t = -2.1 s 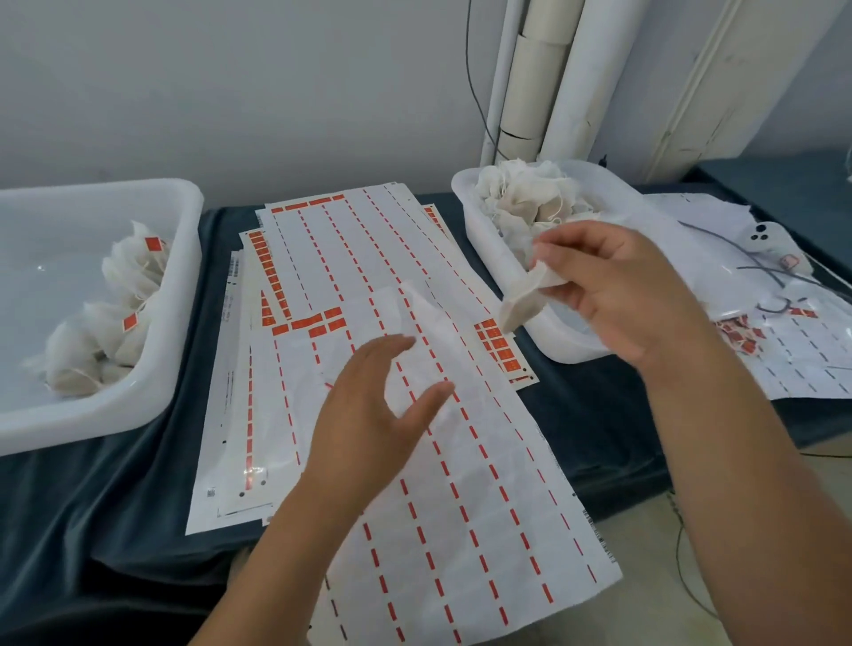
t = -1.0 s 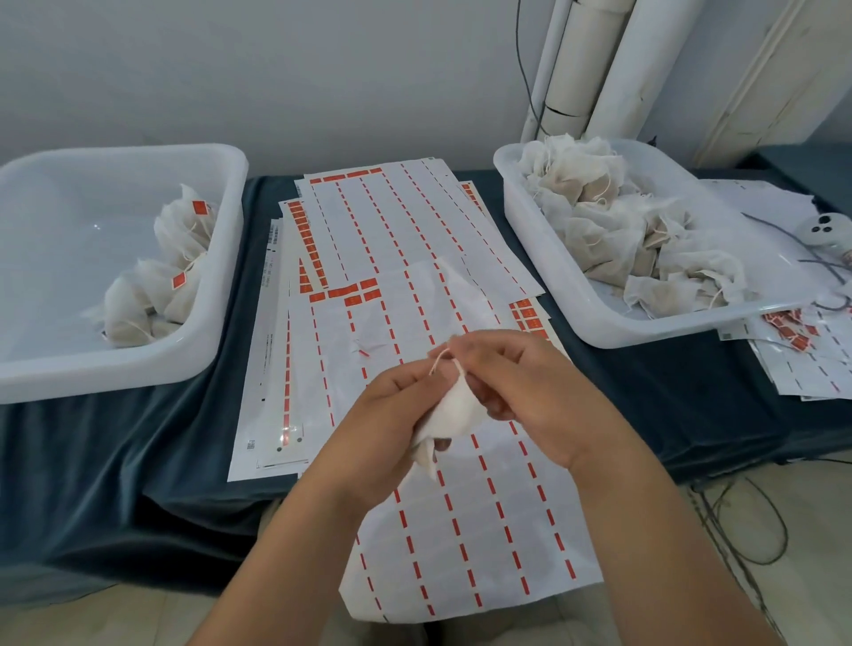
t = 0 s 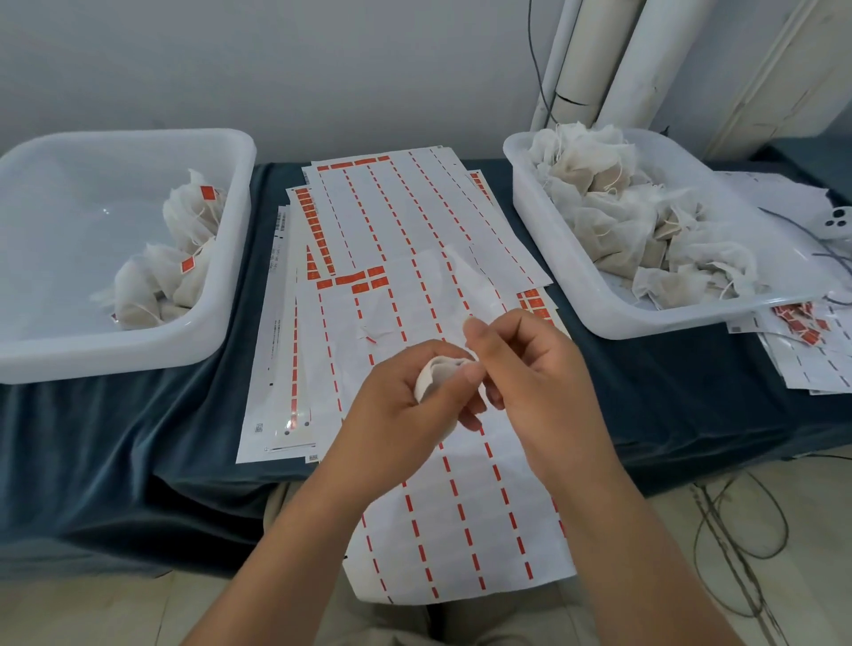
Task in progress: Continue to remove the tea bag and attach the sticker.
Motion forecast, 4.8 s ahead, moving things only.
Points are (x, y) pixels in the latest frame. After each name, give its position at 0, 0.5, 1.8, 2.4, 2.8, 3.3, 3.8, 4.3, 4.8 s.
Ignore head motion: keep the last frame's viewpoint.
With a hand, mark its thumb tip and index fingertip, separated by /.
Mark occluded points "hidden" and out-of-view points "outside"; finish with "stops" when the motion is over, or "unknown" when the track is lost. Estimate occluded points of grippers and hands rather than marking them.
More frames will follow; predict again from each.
white tea bag with string: (438, 376) (438, 381) (453, 420) (453, 438) (459, 440) (467, 447) hidden hidden hidden
white sticker sheet with red dashes: (446, 453) (446, 453) (440, 413) (441, 409) (444, 403) (459, 431) (452, 431) (447, 433) (446, 434)
small red sticker: (361, 288) (361, 288) (361, 288) (383, 281) (381, 261) (402, 321) (408, 330) stops
small red sticker: (350, 278) (350, 278) (350, 278) (358, 260) (363, 249) (374, 308) (387, 312) stops
left hand: (477, 359)/(486, 376) (473, 358)/(478, 368) (322, 268)/(307, 291) (394, 272)/(362, 268) (384, 265)/(362, 256) (391, 333)/(387, 316) (400, 347)/(389, 307) (402, 343)/(390, 281) (405, 335)/(381, 263)
right hand: (472, 318)/(479, 352) (534, 282)/(508, 304) (483, 320)/(484, 346) (459, 339)/(467, 365) (469, 338)/(475, 365) (422, 320)/(420, 320) (415, 339)/(419, 326) (412, 339)/(414, 346) (414, 334)/(405, 340)

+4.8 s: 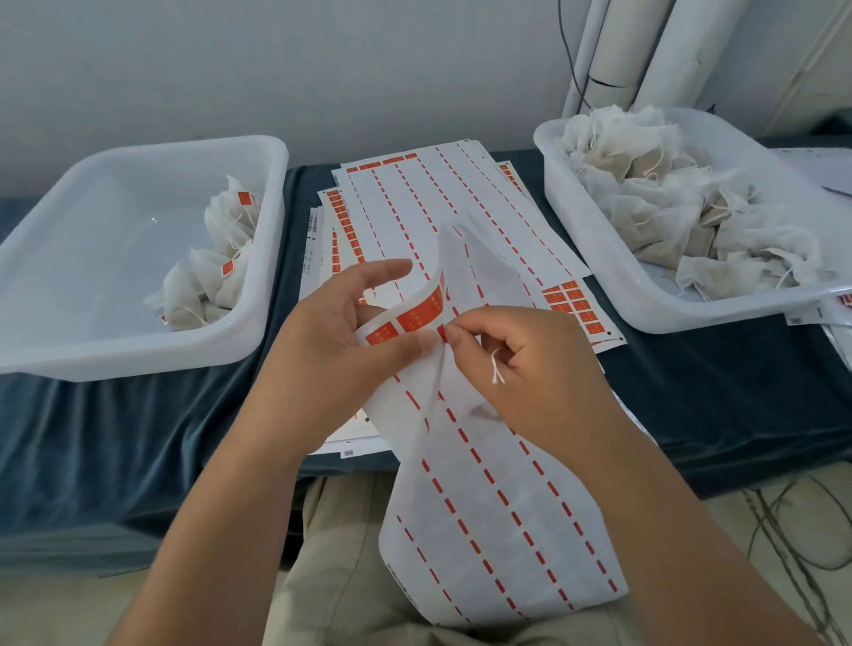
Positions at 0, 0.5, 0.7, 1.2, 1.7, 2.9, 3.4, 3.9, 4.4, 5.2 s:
white tea bag with string: hidden (490, 436) (491, 444) hidden hidden (503, 433) (502, 443) (479, 457) (461, 453) (450, 468)
white sticker sheet with red dashes: (479, 433) (485, 444) (488, 452) (482, 432) (478, 434) (481, 441) stops
small red sticker: (442, 333) (430, 319) (446, 310) (436, 330) (435, 326) (479, 304) (438, 307) (466, 339) (492, 368) (477, 373)
small red sticker: (421, 312) (404, 298) (420, 291) (420, 306) (412, 309) hidden (367, 314) stops
left hand: (436, 333)/(410, 262) (424, 326)/(400, 258) (425, 357)/(404, 263) (402, 327)/(404, 299) (437, 341)/(405, 296) (404, 289)/(397, 297) (420, 304)/(434, 300) (475, 351)/(511, 354) (480, 358)/(493, 374) (459, 353)/(479, 356)
right hand: (445, 332)/(436, 338) (440, 335)/(427, 319) (452, 329)/(439, 324) (440, 329)/(436, 326) (440, 325)/(435, 319) (498, 310)/(487, 306) (497, 330)/(479, 366) (465, 324)/(441, 360) (487, 310)/(455, 333) (479, 315)/(450, 349)

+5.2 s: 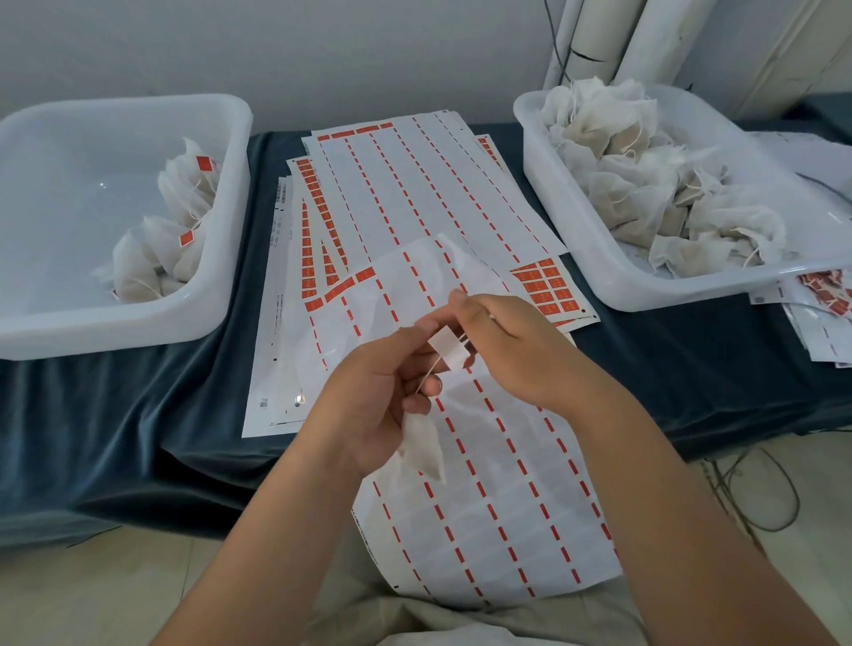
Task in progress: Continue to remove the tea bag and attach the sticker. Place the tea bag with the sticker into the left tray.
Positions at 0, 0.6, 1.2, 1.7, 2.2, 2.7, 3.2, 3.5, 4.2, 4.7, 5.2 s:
white tea bag with string: (422, 444) (413, 446) (428, 431) (431, 430) (417, 424) (118, 330) (155, 265) (160, 246) stops
small red sticker: (450, 348) (463, 355) (441, 327) (440, 332) (438, 337) (162, 168) (187, 209) hidden hidden hidden hidden
white tea bag with string: hidden hidden hidden hidden hidden hidden hidden hidden (666, 242) (662, 238) (644, 194)
left hand: (432, 328)/(452, 331) (458, 357)/(466, 353) (432, 328)/(447, 339) (432, 330)/(454, 335) (424, 329)/(440, 332) (136, 163)/(157, 166) (173, 206)/(189, 212) (159, 172)/(149, 154) (464, 369)/(440, 330) (456, 377)/(433, 341) (470, 340)/(438, 298)
right hand: (453, 288)/(423, 324) (456, 283)/(412, 312) (437, 330)/(430, 373) (447, 323)/(440, 365) (440, 332)/(433, 369) (422, 351)/(422, 401) (447, 372)/(439, 407) (512, 306)/(507, 328) (679, 271)/(674, 256) (684, 216)/(669, 200) (688, 170)/(675, 180)

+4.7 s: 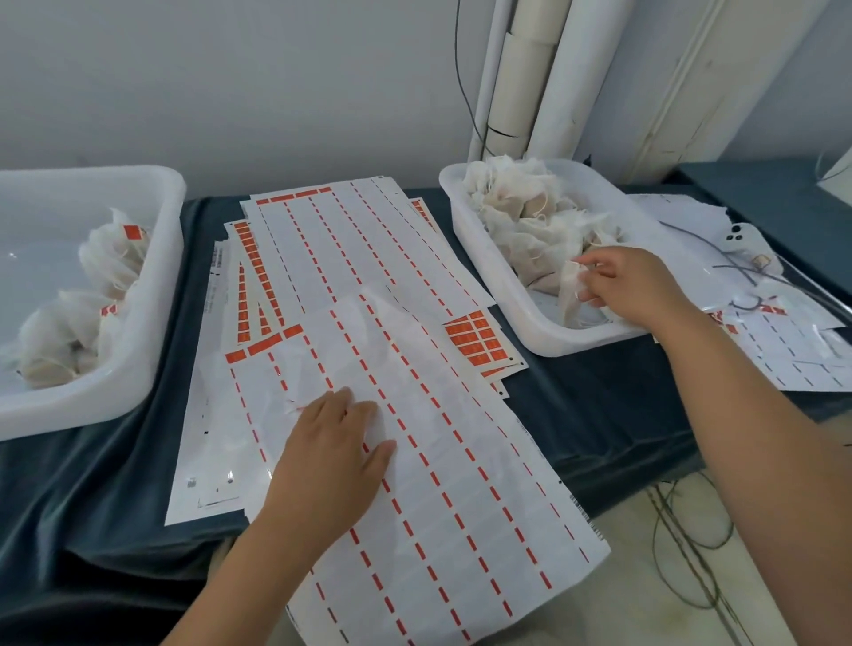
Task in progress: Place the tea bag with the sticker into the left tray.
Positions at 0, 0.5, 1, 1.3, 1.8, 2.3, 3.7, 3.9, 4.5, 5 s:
white sticker sheet with red dashes: (406, 453) (406, 453) (406, 453) (406, 453) (406, 453) (406, 453) (384, 444) (380, 433) (364, 423) (357, 441)
white tea bag with string: (572, 290) (546, 259) (410, 366) (399, 369) (373, 393) (377, 438) (411, 463) (413, 463) (414, 461) (389, 455)
small red sticker: (265, 344) (265, 344) (265, 344) (265, 344) (265, 344) (265, 344) hidden hidden (236, 317) (292, 320)
left hand: (397, 435)/(373, 399) (406, 398)/(375, 357) (418, 314)/(442, 336) (393, 334)/(394, 330) (398, 335)/(406, 347) (373, 364)/(393, 404) (310, 297)/(287, 322) (308, 288)/(276, 288) (175, 332)/(195, 334) (266, 337)/(275, 347)
right hand: (588, 271)/(574, 258) (578, 240)/(568, 248) (441, 320)/(429, 333) (452, 312)/(430, 305) (417, 321)/(395, 331) (433, 320)/(405, 345) (434, 356)/(423, 368) (440, 356)/(430, 366) (443, 354)/(435, 361) (383, 345)/(364, 355)

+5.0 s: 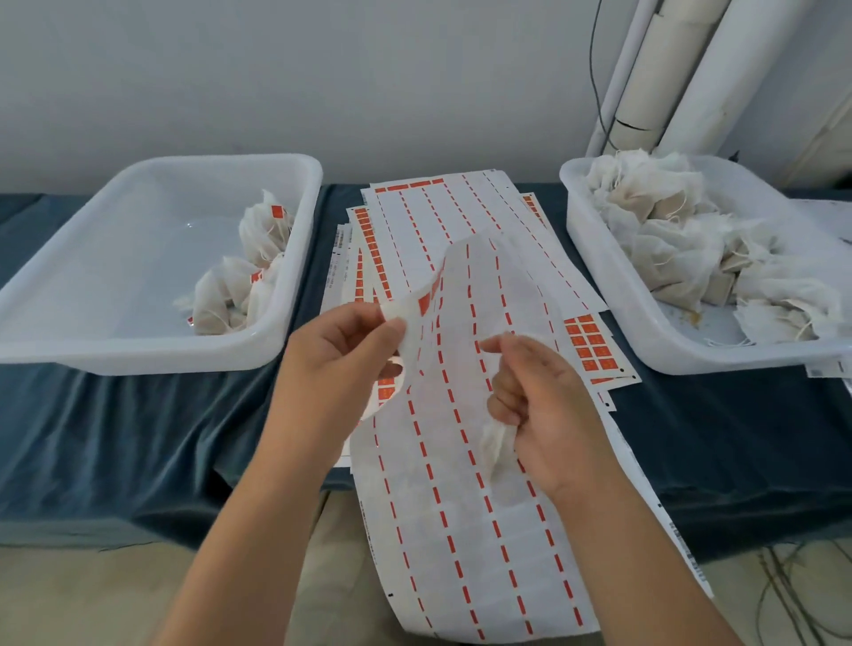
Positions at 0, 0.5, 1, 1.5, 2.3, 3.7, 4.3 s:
white sticker sheet with red dashes: (473, 426) (503, 444) (497, 447) (498, 449) (496, 464) stops
white tea bag with string: (498, 446) (510, 437) (522, 428) (534, 419) (517, 464) (466, 473) (445, 475)
small red sticker: (425, 302) (449, 316) (455, 325) (508, 305) (487, 364) (503, 377) (485, 381)
left hand: (398, 315)/(406, 325) (425, 327)/(430, 308) (430, 330)/(432, 319) (353, 299)/(352, 280) (475, 346)/(480, 351) (493, 361)/(515, 369) (448, 357)/(482, 392)
right hand: (502, 337)/(482, 345) (460, 322)/(460, 308) (460, 325)/(454, 339) (532, 317)/(514, 323) (505, 350)/(495, 373) (509, 345)/(487, 363) (503, 362)/(519, 397)

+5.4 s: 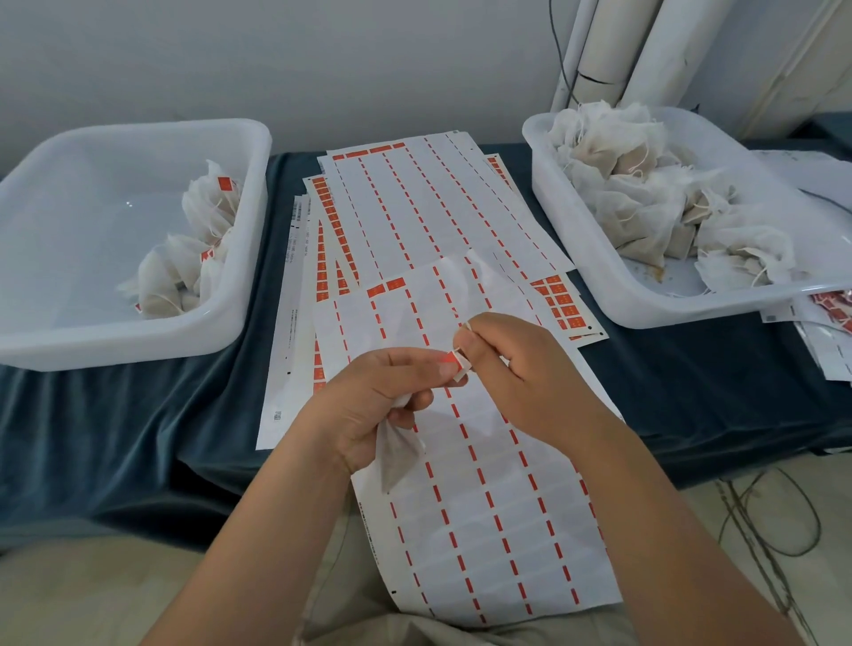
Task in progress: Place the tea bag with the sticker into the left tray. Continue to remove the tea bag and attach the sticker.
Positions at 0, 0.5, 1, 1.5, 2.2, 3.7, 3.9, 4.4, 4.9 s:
white tea bag with string: (398, 453) (401, 453) (404, 446) hidden hidden hidden (180, 282) stops
small red sticker: (453, 364) (454, 371) (441, 348) (441, 344) (442, 355) hidden (199, 267) stops
white tea bag with string: hidden hidden hidden hidden hidden hidden hidden (715, 259) (561, 289)
left hand: (453, 365)/(461, 364) (448, 350)/(454, 363) (426, 332)/(435, 351) (425, 335)/(444, 355) (434, 350)/(442, 361) (190, 133)/(225, 163) (340, 217)/(350, 239) (457, 355)/(453, 357) (527, 309)/(503, 262)
right hand: (464, 332)/(469, 364) (460, 333)/(467, 366) (424, 352)/(429, 366) (442, 341)/(439, 369) (446, 349)/(440, 378) (632, 199)/(633, 202) (679, 262)/(703, 250) (740, 228)/(744, 241) (587, 254)/(578, 275)

